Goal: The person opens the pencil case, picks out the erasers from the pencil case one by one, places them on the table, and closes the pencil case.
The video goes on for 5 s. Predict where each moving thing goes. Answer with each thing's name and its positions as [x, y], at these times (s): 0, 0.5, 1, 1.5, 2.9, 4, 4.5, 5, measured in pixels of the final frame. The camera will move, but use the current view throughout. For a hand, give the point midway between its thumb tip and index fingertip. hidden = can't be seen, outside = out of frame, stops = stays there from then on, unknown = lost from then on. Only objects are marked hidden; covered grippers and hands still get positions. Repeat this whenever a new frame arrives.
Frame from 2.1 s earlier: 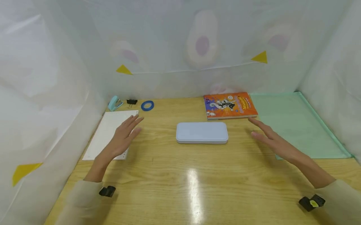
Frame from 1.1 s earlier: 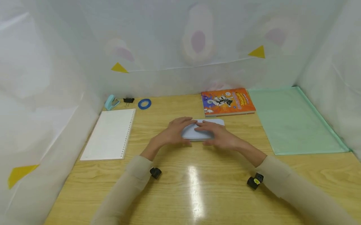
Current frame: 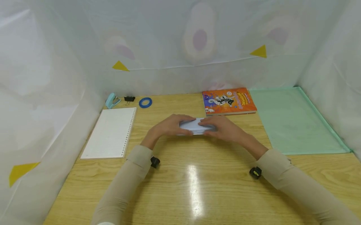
left hand: [196, 127] [196, 125] [196, 125] [195, 126] [180, 120] [183, 129] stops
right hand: [203, 129] [203, 127] [203, 127] [207, 128] [223, 112] [223, 105] [213, 121] [212, 124]

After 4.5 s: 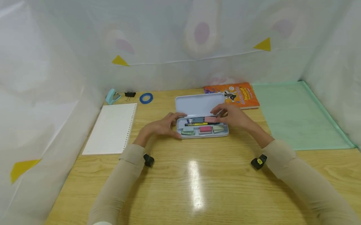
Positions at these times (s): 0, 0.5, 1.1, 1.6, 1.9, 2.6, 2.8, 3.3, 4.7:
light pink eraser: [210, 119] [211, 120] [234, 112] [235, 116] stops
dark blue-grey eraser: [199, 119] [199, 119] [199, 119] [199, 119] [199, 119] [199, 119] [198, 120] [210, 115] [250, 112]
right hand: [216, 117] [214, 121] [238, 112] [239, 112] [229, 112] [202, 121] [201, 122] [214, 116] [243, 114]

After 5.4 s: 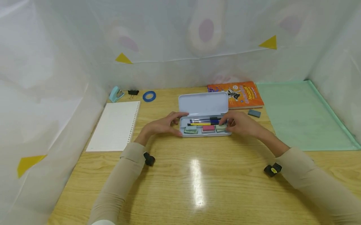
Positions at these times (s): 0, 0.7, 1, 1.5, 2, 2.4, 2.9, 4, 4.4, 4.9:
pale green eraser: [221, 127] [234, 115] [241, 117] [240, 122] hidden hidden hidden [241, 122] stops
cream eraser: [222, 130] [222, 130] [222, 130] [222, 130] [222, 130] [222, 130] [222, 130] [246, 115] [256, 121] [257, 120]
right hand: [225, 127] [239, 117] [245, 118] [243, 119] [233, 123] [227, 129] [227, 130] [249, 114] [259, 119] [258, 115]

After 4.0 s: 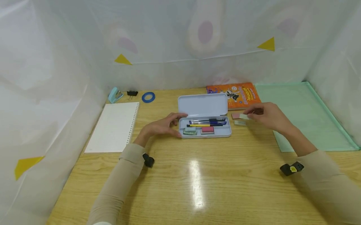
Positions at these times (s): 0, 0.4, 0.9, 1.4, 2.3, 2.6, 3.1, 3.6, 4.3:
cream eraser: [245, 116] [255, 122] stops
bright pink eraser: [208, 129] [208, 129] [208, 129] [208, 129] [207, 129] [217, 125] [240, 124] [241, 130] hidden
right hand: [248, 115] [258, 119] [257, 115] [230, 121] [209, 130] [220, 126] [244, 125] [245, 128] [225, 129]

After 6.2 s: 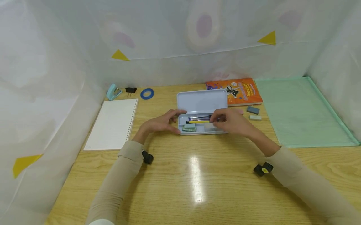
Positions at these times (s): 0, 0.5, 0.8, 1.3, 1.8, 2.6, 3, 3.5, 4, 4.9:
white eraser: [211, 126] [245, 122] [257, 124] stops
light blue eraser: [190, 126] [190, 126] [190, 126] [190, 126] [190, 126] [190, 126] [190, 126] [206, 124] [239, 123] [244, 133]
right hand: [214, 124] [249, 119] [261, 122] [262, 122] [244, 119] [196, 126] [194, 128] [210, 124] [243, 124] [250, 132]

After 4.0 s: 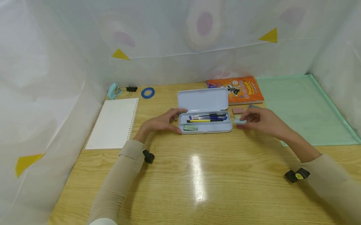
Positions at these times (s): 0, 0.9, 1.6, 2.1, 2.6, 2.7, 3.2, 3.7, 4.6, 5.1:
light blue eraser: [240, 122] [245, 132] stops
green patterned eraser: [191, 128] [191, 128] [191, 128] [191, 128] [189, 128] [190, 128] [203, 122] [232, 118] [263, 132] [262, 131]
right hand: [244, 123] [251, 131] [218, 122] [197, 128] [194, 127] [194, 128] [208, 120] [238, 116] [270, 130] [267, 121]

